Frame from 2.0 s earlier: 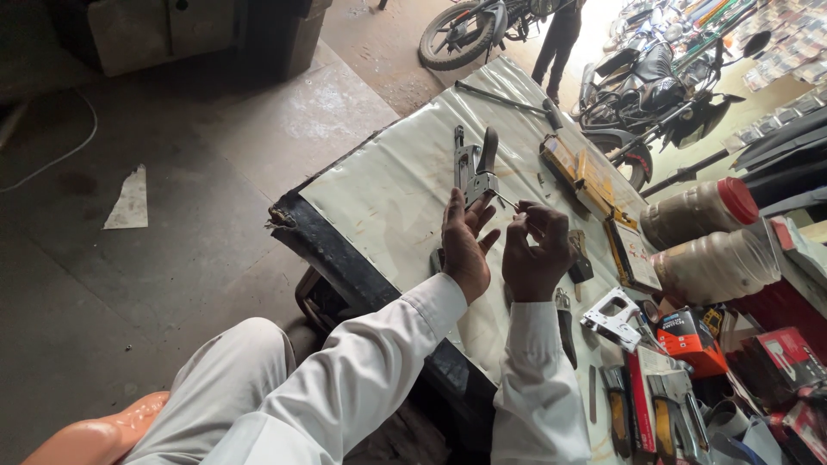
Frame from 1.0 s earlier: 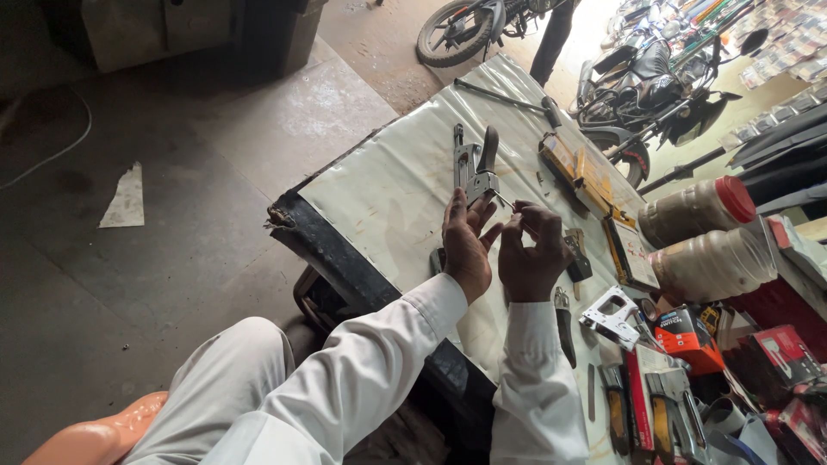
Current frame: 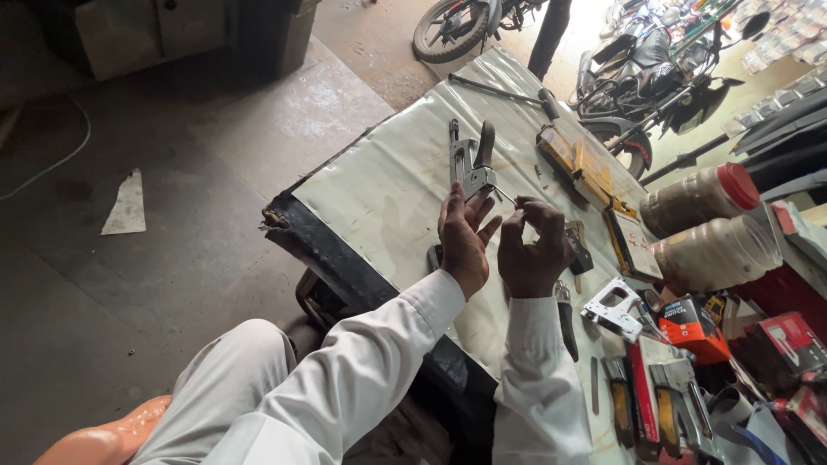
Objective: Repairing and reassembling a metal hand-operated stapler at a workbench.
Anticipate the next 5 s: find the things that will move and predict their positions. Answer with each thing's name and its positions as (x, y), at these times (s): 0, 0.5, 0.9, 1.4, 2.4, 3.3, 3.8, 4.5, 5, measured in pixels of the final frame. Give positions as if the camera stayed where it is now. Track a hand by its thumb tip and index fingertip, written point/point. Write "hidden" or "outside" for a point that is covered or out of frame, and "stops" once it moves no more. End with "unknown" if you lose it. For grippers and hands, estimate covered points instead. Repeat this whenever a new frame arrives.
left hand: (453, 189)/(464, 183) (456, 188)/(467, 182) (457, 186)/(467, 182) (459, 185)/(469, 180) (464, 184)/(471, 178) (464, 183)/(471, 177) (464, 182)/(473, 177) (470, 181)/(474, 176) (475, 180)/(472, 176)

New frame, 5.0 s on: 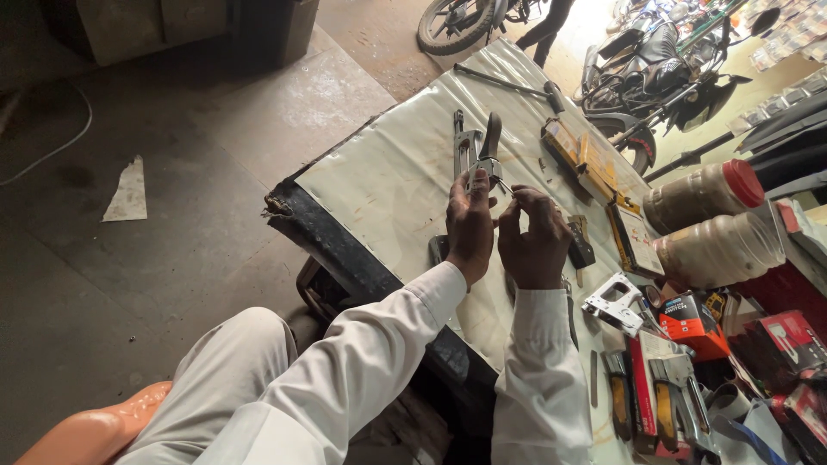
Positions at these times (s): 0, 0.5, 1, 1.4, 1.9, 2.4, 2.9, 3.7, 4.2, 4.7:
metal stapler body with dark handle: (476, 155) (476, 154) (476, 156) (476, 155) (479, 158) (478, 170) (477, 170) (483, 174) stops
small red-handled screwdriver: (510, 191) (511, 190) (513, 191) (525, 191) hidden hidden hidden hidden (488, 248) (488, 248)
left hand: (480, 173)/(477, 169) (485, 172)/(470, 169) (484, 171)/(472, 170) (472, 174)/(477, 173) (467, 165)/(473, 145) (451, 159)/(451, 148) (452, 161)/(450, 146) (449, 159)/(446, 147) (457, 148)/(460, 163) (468, 167)/(467, 174)
right hand: (516, 199)/(518, 195) (515, 200)/(518, 196) (516, 201)/(519, 196) (531, 201)/(537, 194) (545, 203)/(547, 187) (487, 184)/(504, 194) (491, 186)/(500, 196) (504, 219)/(514, 211) (567, 327)/(536, 330) outside

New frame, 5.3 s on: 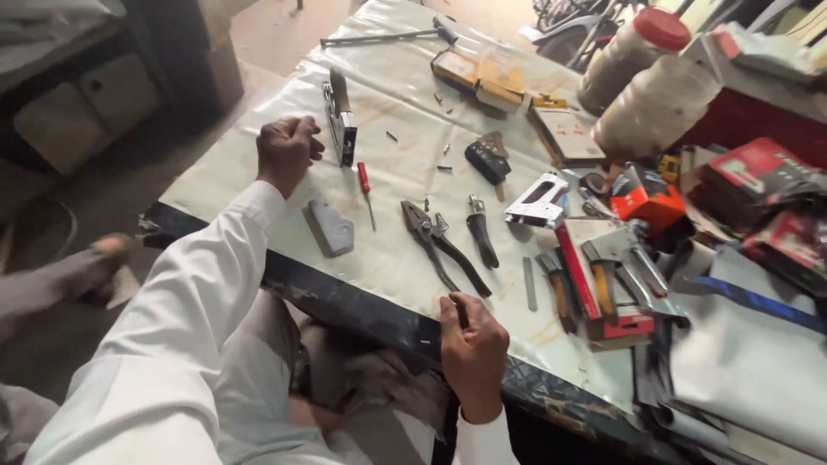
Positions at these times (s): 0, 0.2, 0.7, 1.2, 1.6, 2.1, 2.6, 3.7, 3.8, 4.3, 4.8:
black stapler part: (487, 161) (487, 161) (487, 161) (487, 161) (487, 161) (474, 163) (475, 197) (468, 195) stops
flat narrow metal strip: (500, 191) (500, 191) (500, 191) (500, 191) (500, 191) (500, 191) (500, 191) (500, 191) (484, 183) (441, 151) (441, 151)
tarnished notched metal plate: (491, 142) (491, 142) (491, 142) (491, 142) (491, 142) (491, 142) (491, 142) (491, 142) (491, 142) (491, 142) (461, 139)
left hand: (310, 118)/(319, 131) (309, 126)/(315, 134) (323, 217)/(329, 199) (315, 231)/(314, 205) (319, 219)/(328, 201) (298, 81)/(306, 95) (305, 89)/(307, 103) stops
right hand: (446, 304)/(452, 296) (439, 299)/(443, 296) (431, 274)/(446, 267) (442, 272)/(452, 270) (440, 273)/(449, 270) (464, 168)/(475, 164) (469, 199)/(482, 191) (494, 149)/(498, 152) (485, 179)/(496, 185) (492, 153)/(499, 147) (479, 155)/(477, 133)

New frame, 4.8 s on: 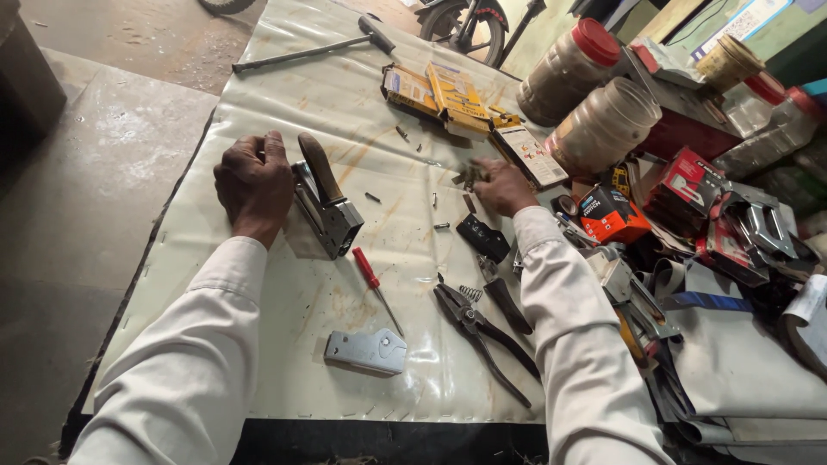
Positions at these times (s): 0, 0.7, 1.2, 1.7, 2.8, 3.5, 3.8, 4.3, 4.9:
flat narrow metal strip: (470, 204) (470, 204) (470, 204) (470, 204) (467, 202) (466, 203) (470, 209) (446, 226) (444, 236)
left hand: (275, 133)/(274, 151) (274, 131)/(273, 150) (277, 127)/(275, 145) (276, 128)/(275, 146) (276, 128)/(276, 148) (278, 130)/(278, 149) (280, 125)/(277, 144) (277, 123)/(275, 131) (274, 122)/(280, 135)
right hand: (479, 185)/(471, 159) (473, 191)/(474, 186) (469, 190)/(474, 187) (493, 182)/(502, 175) (472, 206)/(481, 211) (488, 197)/(497, 198) (469, 206)/(483, 212) (453, 233)/(450, 218) (505, 220)/(514, 234)

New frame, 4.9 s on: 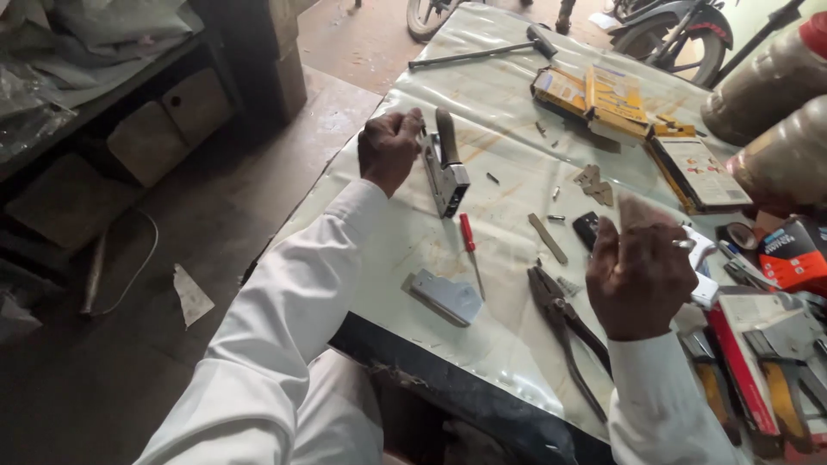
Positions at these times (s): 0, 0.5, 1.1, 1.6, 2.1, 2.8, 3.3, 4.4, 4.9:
metal stapler body with dark handle: (445, 167) (445, 167) (445, 167) (445, 167) (445, 167) (445, 159) (445, 161) (467, 177) hidden
silver metal stapler cover: (445, 297) (445, 297) (445, 297) (451, 285) (458, 293) (462, 293) (469, 291) (474, 306) (426, 257)
left hand: (416, 112)/(420, 124) (389, 138)/(394, 120) (395, 132)/(398, 120) (408, 146)/(421, 138) (414, 154)/(419, 143) (456, 203)/(439, 150) (453, 205)/(435, 149) (441, 263)/(475, 271) (412, 226)/(441, 240)
right hand: (603, 217)/(611, 234) (639, 239)/(636, 234) (503, 286)/(517, 268) (469, 306)/(477, 270) (471, 315)/(485, 278) (481, 318)/(485, 282) (484, 311)/(489, 286) (491, 331)/(505, 297) outside

